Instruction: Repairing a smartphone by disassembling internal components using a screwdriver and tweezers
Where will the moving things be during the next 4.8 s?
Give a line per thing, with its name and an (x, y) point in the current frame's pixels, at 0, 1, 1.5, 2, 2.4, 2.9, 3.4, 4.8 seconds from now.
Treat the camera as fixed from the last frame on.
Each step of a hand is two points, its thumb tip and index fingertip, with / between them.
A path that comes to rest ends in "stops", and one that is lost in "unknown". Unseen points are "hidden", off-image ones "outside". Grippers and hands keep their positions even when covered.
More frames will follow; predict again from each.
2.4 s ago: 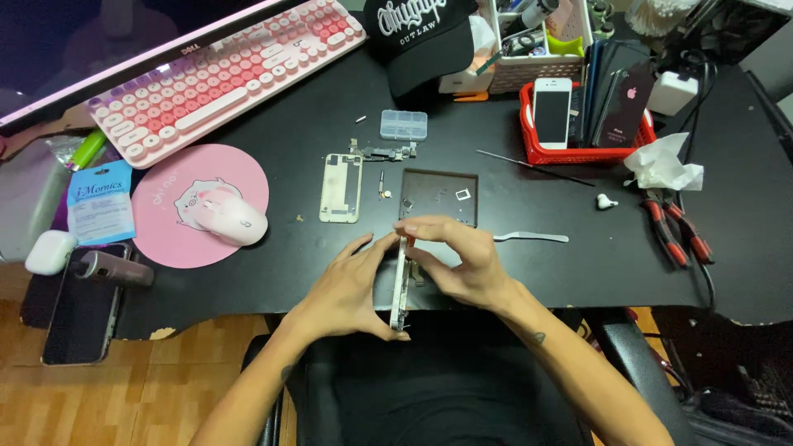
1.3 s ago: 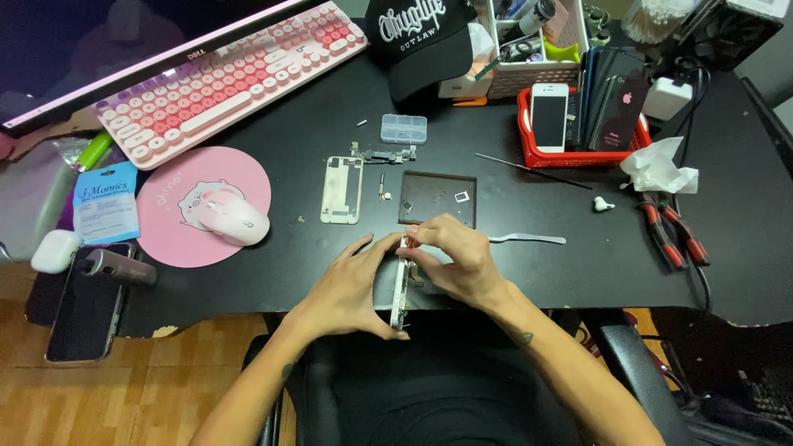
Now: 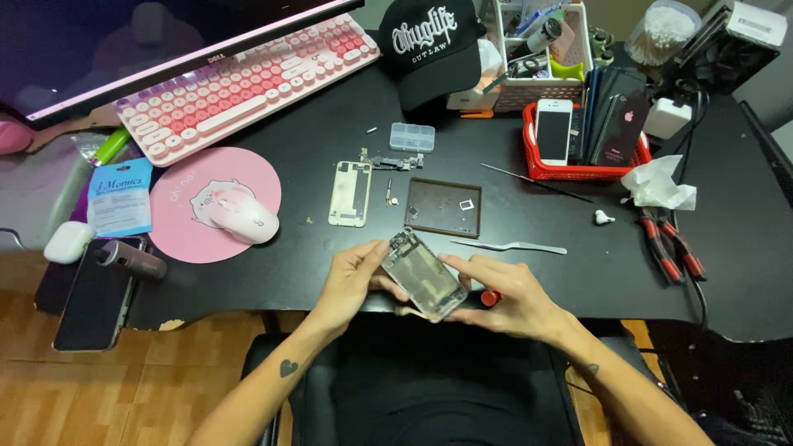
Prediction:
opened smartphone chassis: (423, 274) (428, 269) (437, 263) stops
red precision screwdriver: (489, 297) (484, 297) (479, 294) (522, 258) (557, 229) stops
left hand: (384, 247)/(406, 253) (402, 207)/(409, 194) (389, 204)/(405, 177) (417, 226)/(422, 216) (405, 247)/(411, 242) (407, 244)/(414, 240) (417, 253)/(408, 240) (414, 255)/(410, 246)
right hand: (449, 311)/(444, 258) (460, 283)/(457, 280) (458, 289)/(459, 285) (520, 215)/(517, 208) (484, 245)/(482, 232) (447, 280)/(449, 252) (445, 283)/(451, 256) (448, 280)/(454, 258)

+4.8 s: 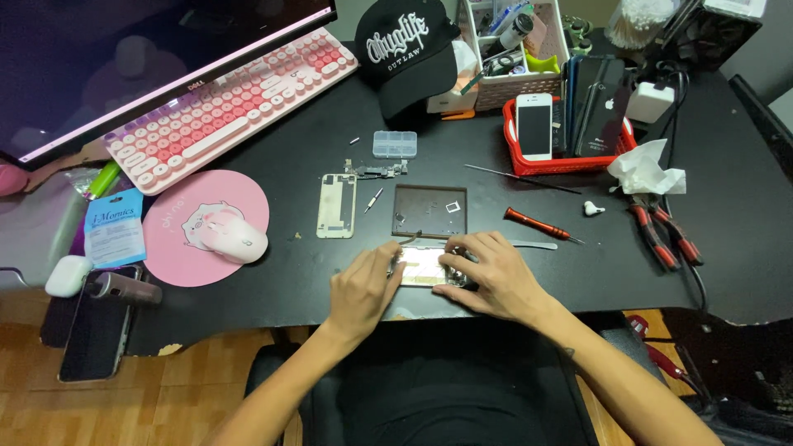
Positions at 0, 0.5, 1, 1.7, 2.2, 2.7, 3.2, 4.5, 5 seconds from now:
small black speaker module: (372, 170) (372, 170) (372, 170) (372, 170) (372, 170) (372, 170) (374, 171) (408, 278) (401, 277)
left hand: (402, 263)/(398, 254) (401, 259)/(400, 253) (403, 260)/(401, 255) (431, 286)/(420, 255) (426, 290)/(417, 268) (412, 288)/(394, 257) (388, 300)/(370, 245) (405, 305)/(379, 270) (399, 308)/(377, 271)
right hand: (437, 284)/(442, 263) (437, 284)/(442, 264) (436, 283)/(442, 263) (438, 283)/(440, 263) (440, 285)/(439, 262) (441, 277)/(441, 257) (384, 179)/(386, 171) (406, 289)/(412, 285) (410, 307)/(411, 284)

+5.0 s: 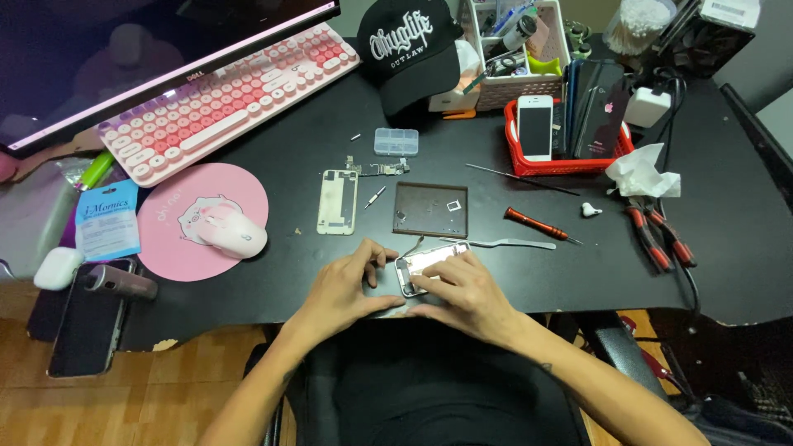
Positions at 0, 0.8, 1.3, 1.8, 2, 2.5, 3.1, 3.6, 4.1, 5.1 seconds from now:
opened smartphone chassis: (434, 269) (434, 268) (434, 269) (435, 269) (436, 268) (435, 269) (436, 268) (426, 268) (418, 267) (428, 262)
red precision screwdriver: (540, 224) (540, 224) (540, 224) (540, 224) (540, 224) (540, 224) (540, 224) (537, 220) (534, 216) (492, 193)
left hand: (400, 306)/(379, 269) (403, 316)/(407, 292) (381, 334)/(393, 305) (374, 326)/(389, 297) (376, 318)/(394, 288) (375, 313)/(394, 284) (371, 312)/(402, 274) (385, 301)/(401, 293) (440, 305)/(422, 303) (438, 311)/(439, 302)
right hand: (412, 305)/(413, 282) (423, 306)/(422, 293) (425, 302)/(422, 294) (423, 299)/(414, 293) (420, 300)/(413, 293) (420, 301)/(410, 288) (420, 300)/(410, 290) (508, 229)/(508, 225) (534, 218)/(534, 212) (490, 192)/(493, 184)

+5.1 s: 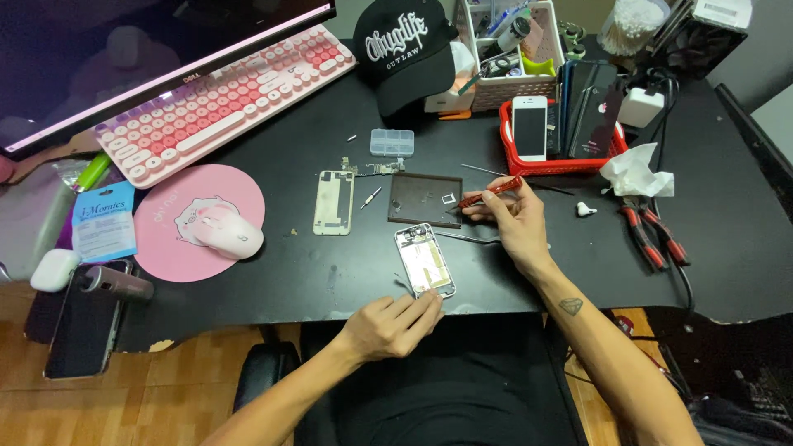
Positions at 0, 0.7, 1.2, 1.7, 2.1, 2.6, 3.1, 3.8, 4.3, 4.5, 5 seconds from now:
red precision screwdriver: (488, 193) (490, 194) (489, 194) (488, 195) (488, 195) (490, 195) (489, 194) (486, 193) (497, 190) (508, 186) (506, 187)
left hand: (435, 311)/(436, 302) (434, 311)/(436, 302) (435, 310)/(439, 301) (423, 297)/(423, 286) (419, 292)/(420, 282) (418, 290)/(417, 281) (416, 287)/(418, 278) (402, 261)/(406, 253) (430, 196)/(443, 185) (435, 187)/(450, 181) (448, 188)/(457, 184)
right hand: (486, 192)/(489, 185) (487, 192)/(490, 186) (488, 192)/(491, 186) (486, 194)/(489, 188) (485, 194)/(489, 187) (488, 193)/(492, 187) (487, 191)/(490, 185) (485, 192)/(487, 186) (495, 186)/(499, 181) (506, 183)/(511, 177) (505, 182)/(509, 177)

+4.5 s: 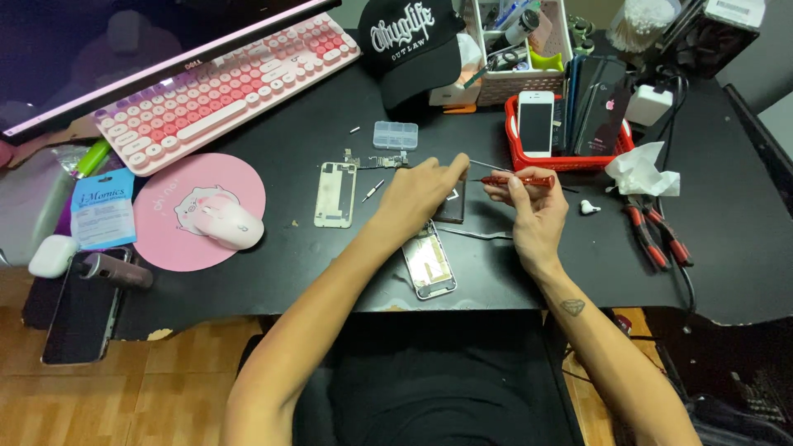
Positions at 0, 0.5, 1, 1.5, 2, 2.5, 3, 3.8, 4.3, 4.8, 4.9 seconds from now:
red precision screwdriver: (514, 181) (512, 183) (513, 184) (498, 237) (501, 253) (501, 257) stops
left hand: (439, 181)/(454, 175) (453, 182)/(462, 179) (445, 182)/(439, 173) (418, 255)/(424, 250) (452, 288)/(444, 264) (450, 286)/(434, 256) (448, 284)/(432, 255) (448, 275)/(427, 249) (454, 275)/(437, 262) (451, 285)/(439, 261) (452, 291)/(439, 260)
right hand: (512, 178)/(516, 173) (511, 178)/(514, 172) (512, 181)/(514, 178) (501, 231)/(500, 227) (502, 248)/(500, 244) (504, 253)/(501, 249) (500, 257)/(498, 253) (491, 269)/(492, 262) (499, 263)/(499, 258) (492, 265)/(494, 257) (491, 266)/(493, 258)

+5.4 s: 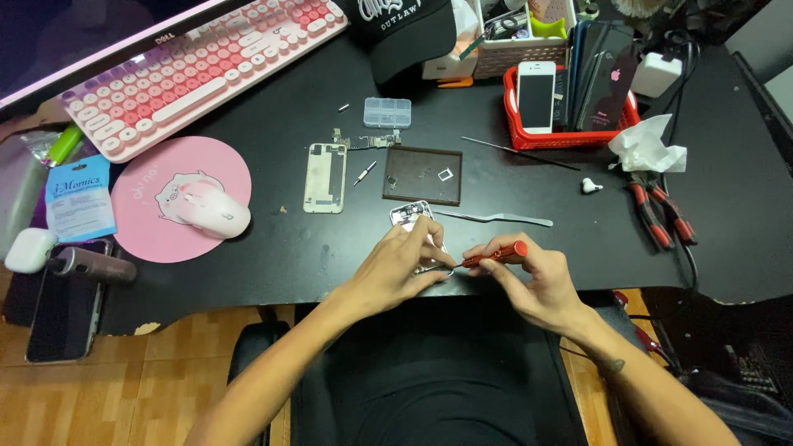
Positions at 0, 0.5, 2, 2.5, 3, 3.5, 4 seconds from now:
red precision screwdriver: (491, 256) (486, 264) (477, 246) (466, 241) (463, 247) stops
right hand: (484, 263)/(485, 257) (478, 269)/(476, 263) (465, 257)/(467, 249) (453, 251)/(463, 245) (458, 258)/(460, 228) (456, 261)/(458, 228) (456, 265)/(472, 236)

